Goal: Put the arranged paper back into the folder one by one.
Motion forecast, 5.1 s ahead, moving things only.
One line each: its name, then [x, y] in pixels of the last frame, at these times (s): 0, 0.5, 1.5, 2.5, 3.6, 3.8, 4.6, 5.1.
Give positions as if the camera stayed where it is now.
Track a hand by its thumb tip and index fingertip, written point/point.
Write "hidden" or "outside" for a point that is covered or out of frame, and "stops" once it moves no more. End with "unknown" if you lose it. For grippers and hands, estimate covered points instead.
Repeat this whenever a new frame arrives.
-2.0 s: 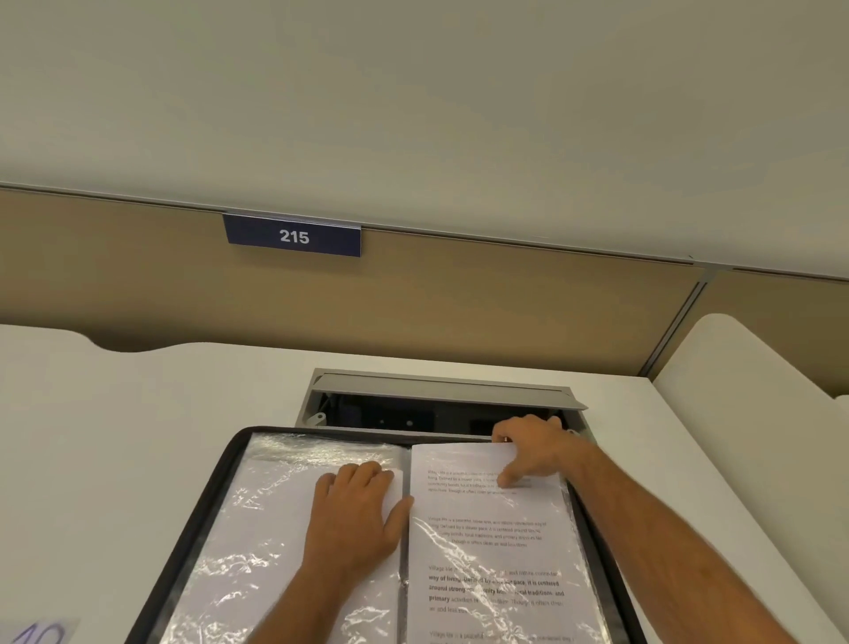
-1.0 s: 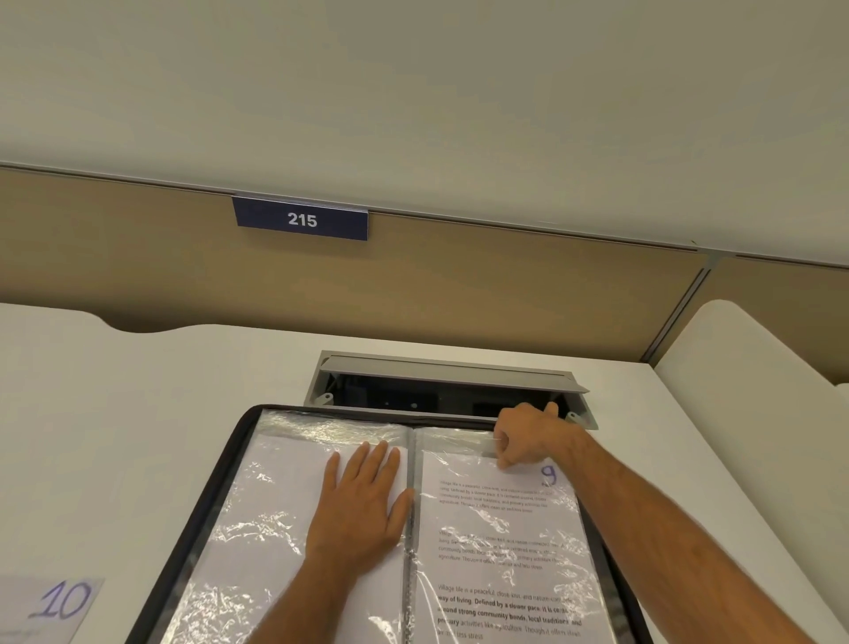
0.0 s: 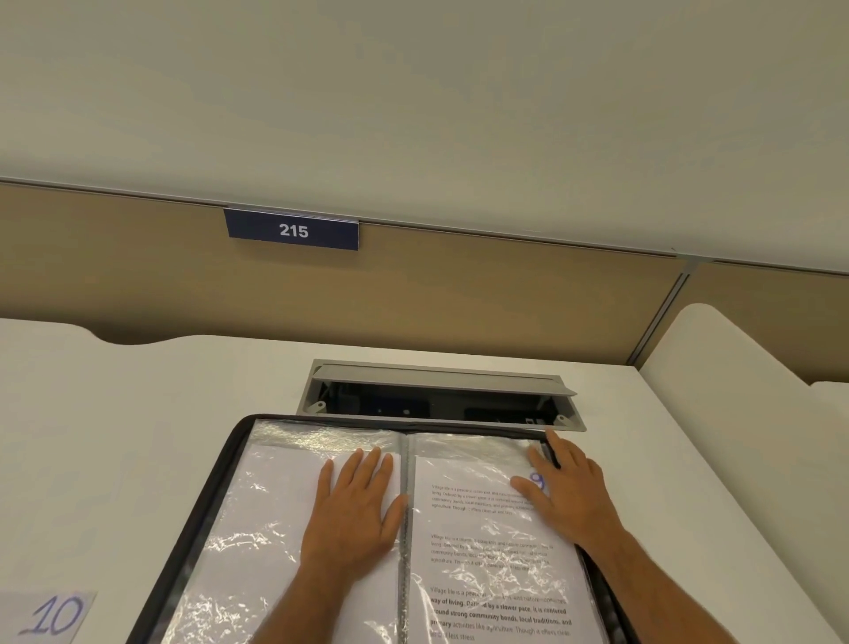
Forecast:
black zip folder with blue stripe and plastic sleeves: [405, 544] [405, 544] [390, 564] [378, 570] [406, 558] stops
printed sheet numbered 9: [496, 558] [496, 558] [508, 558] [275, 568] [289, 587] stops
printed sheet numbered 10: [40, 620] [40, 620] [40, 620] [40, 620] [40, 620] [40, 620] outside outside
left hand: [406, 496]/[390, 447] [404, 496]/[389, 446] [483, 467]/[455, 439] [218, 528]/[226, 517] [69, 627]/[132, 517] outside/[35, 551] outside outside
right hand: [519, 471]/[529, 447] [527, 467]/[551, 440] [523, 485]/[515, 468] [299, 563]/[327, 535] [270, 601]/[327, 527] [155, 634]/[230, 541] outside/[5, 632] outside

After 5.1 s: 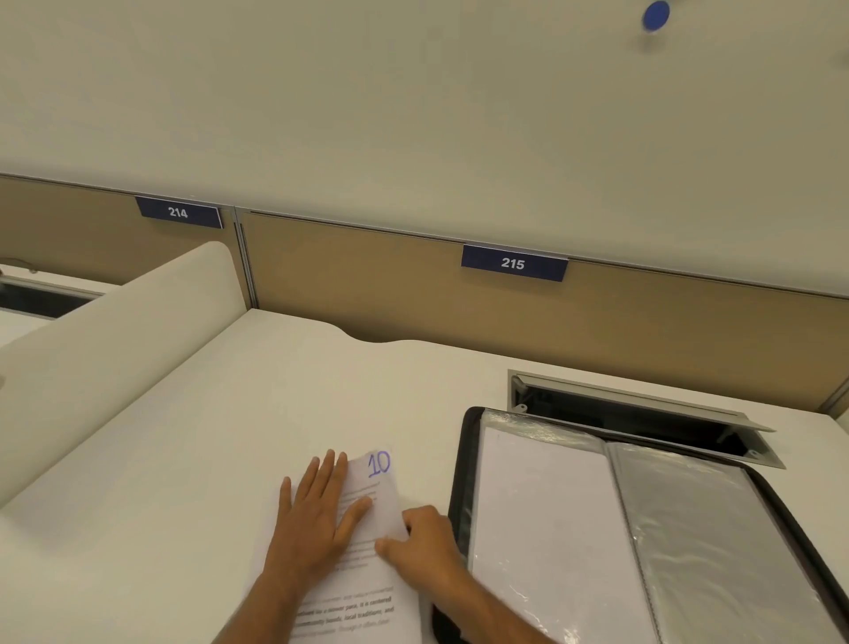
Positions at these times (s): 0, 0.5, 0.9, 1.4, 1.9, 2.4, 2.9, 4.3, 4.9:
black zip folder with blue stripe and plastic sleeves: [630, 538] [630, 538] [630, 538] [630, 538] [630, 538] [627, 515] [624, 515] [625, 507] [623, 499]
printed sheet numbered 10: [345, 564] [500, 520] [604, 523] [736, 484] [801, 415] [788, 363] [734, 354] [711, 399] [717, 394]
left hand: [360, 501]/[338, 449] [470, 457]/[425, 419] [565, 465]/[530, 423] [634, 446]/[618, 423] [648, 444]/[643, 439] [639, 463]/[643, 461] [639, 472]/[645, 465] [649, 463]/[647, 459] [639, 448]/[634, 444]
right hand: [380, 537]/[384, 532] [552, 487]/[547, 479] [653, 511]/[643, 496] [785, 476]/[781, 465] [834, 432]/[839, 423] [801, 397]/[807, 388] [745, 387]/[746, 381] [744, 416]/[736, 410] [758, 402]/[736, 391]

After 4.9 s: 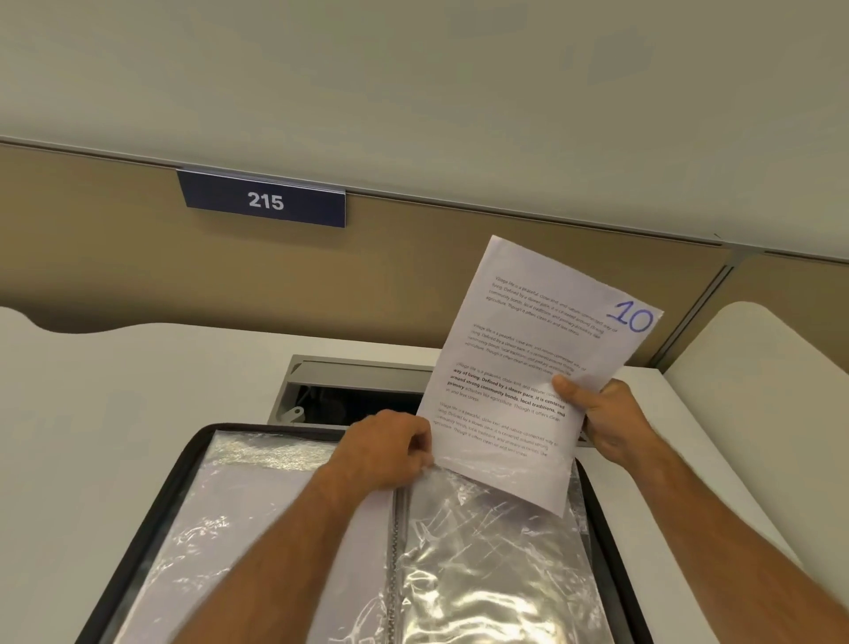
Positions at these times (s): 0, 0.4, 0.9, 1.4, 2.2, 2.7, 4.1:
black zip folder with blue stripe and plastic sleeves: [394, 544] [389, 549] [390, 550] [387, 545] [387, 548] [390, 575] [390, 575]
printed sheet numbered 10: [528, 372] [490, 431] [491, 457] [487, 476] [501, 535] [497, 565] outside
left hand: [432, 457]/[427, 451] [437, 459]/[434, 452] [460, 454]/[448, 453] [452, 450]/[443, 453] [456, 446]/[448, 447] [456, 456]/[449, 433] [376, 559]/[359, 520]
right hand: [560, 388]/[552, 365] [524, 417]/[520, 397] [528, 432]/[521, 422] [528, 427]/[536, 436] [531, 421]/[528, 426] [519, 450]/[524, 452] [500, 498]/[526, 476]

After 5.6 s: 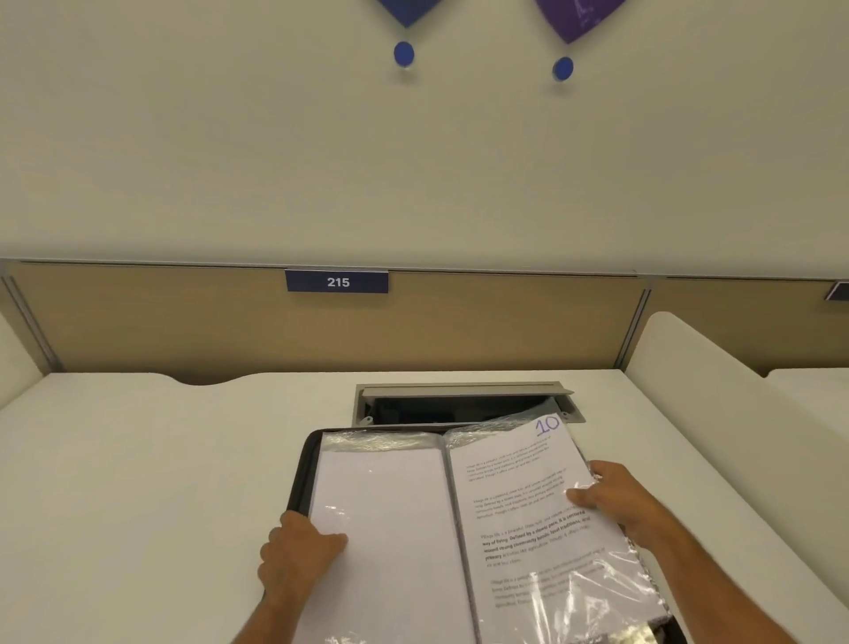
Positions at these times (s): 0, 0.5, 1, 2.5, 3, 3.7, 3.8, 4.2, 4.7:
black zip folder with blue stripe and plastic sleeves: [462, 538] [461, 542] [446, 544] stops
printed sheet numbered 9: [385, 551] [394, 546] [456, 519] hidden hidden hidden hidden hidden hidden
printed sheet numbered 10: [544, 531] [542, 549] [542, 549] hidden hidden hidden hidden hidden hidden
left hand: [340, 542]/[300, 537] [373, 503]/[362, 493] [421, 466]/[432, 477] [465, 488]/[482, 492] [466, 490]/[483, 496] [471, 497]/[489, 502] [476, 498]/[492, 502] [482, 499]/[501, 501] [491, 500]/[507, 503]
right hand: [569, 502]/[569, 485] [460, 511]/[485, 483] [455, 505]/[466, 491] [487, 523]/[498, 529] [553, 480]/[559, 478] [571, 509]/[571, 498] [553, 489]/[559, 486] [517, 519]/[519, 531] [507, 515]/[525, 511]

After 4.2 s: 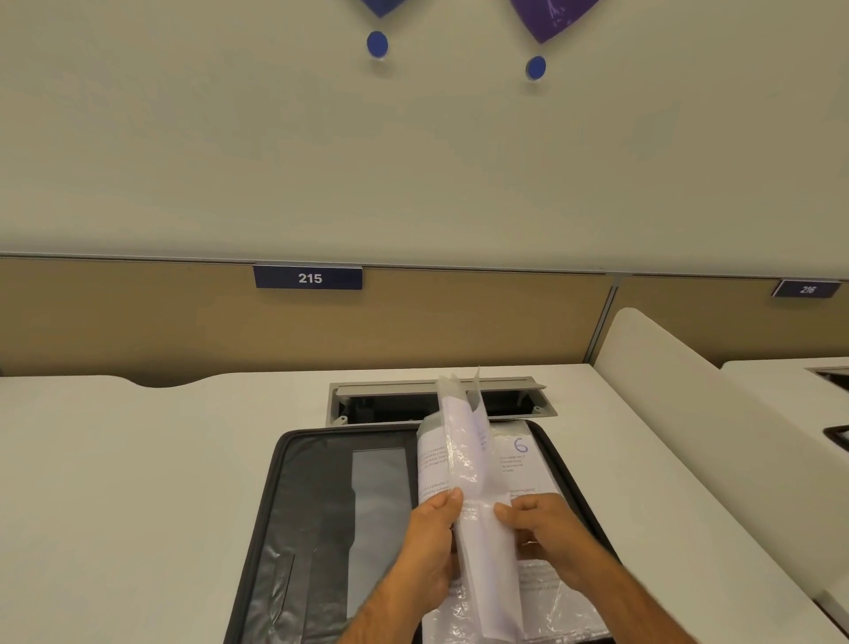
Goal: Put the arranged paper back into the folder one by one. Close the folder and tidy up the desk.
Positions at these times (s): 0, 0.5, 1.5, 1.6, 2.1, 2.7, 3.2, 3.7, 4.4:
left hand: [461, 495]/[479, 496] [469, 495]/[485, 497] [478, 502]/[493, 500] [478, 502]/[493, 501] [483, 502]/[497, 504] [474, 498]/[488, 502] [481, 478]/[498, 486] [473, 564]/[456, 530] [276, 516]/[239, 535]
right hand: [496, 513]/[497, 524] [486, 510]/[503, 504] [503, 516]/[506, 519] [512, 512]/[511, 519] [497, 524]/[514, 520] [579, 507]/[571, 509] [521, 506]/[521, 498] [565, 528]/[579, 530] [567, 543]/[592, 526]

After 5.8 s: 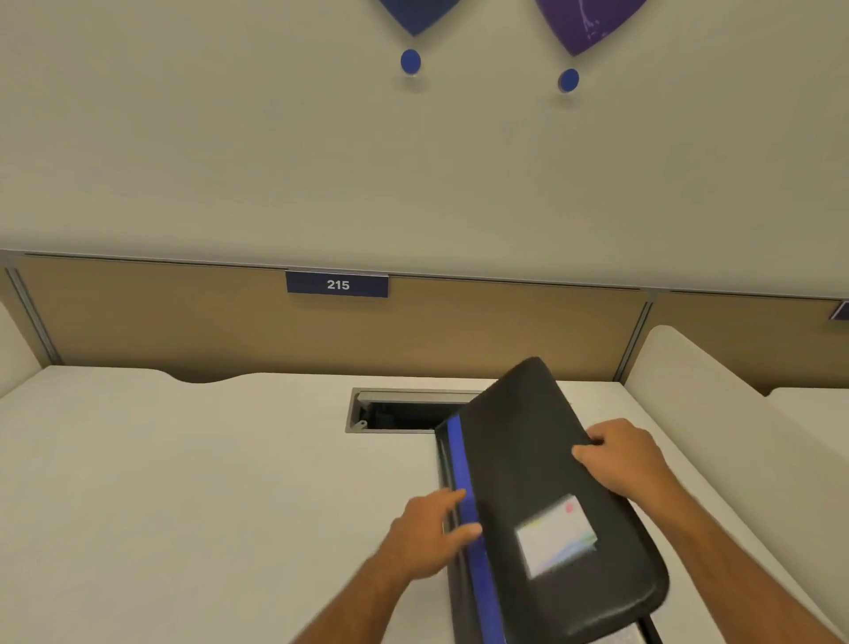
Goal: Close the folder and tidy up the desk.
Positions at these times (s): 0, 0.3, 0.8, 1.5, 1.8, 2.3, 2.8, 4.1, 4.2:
black zip folder with blue stripe and plastic sleeves: [544, 511] [539, 532] [506, 548] [506, 548] [514, 567] [509, 590] [509, 600] stops
left hand: [480, 527]/[462, 490] [493, 586]/[463, 519] [473, 603]/[439, 524] [452, 601]/[420, 530] [448, 605]/[414, 584] outside outside outside outside
right hand: [580, 454]/[586, 467] [598, 534]/[613, 516] [558, 557]/[588, 523] [538, 562]/[567, 527] [506, 635]/[506, 613] outside outside outside outside

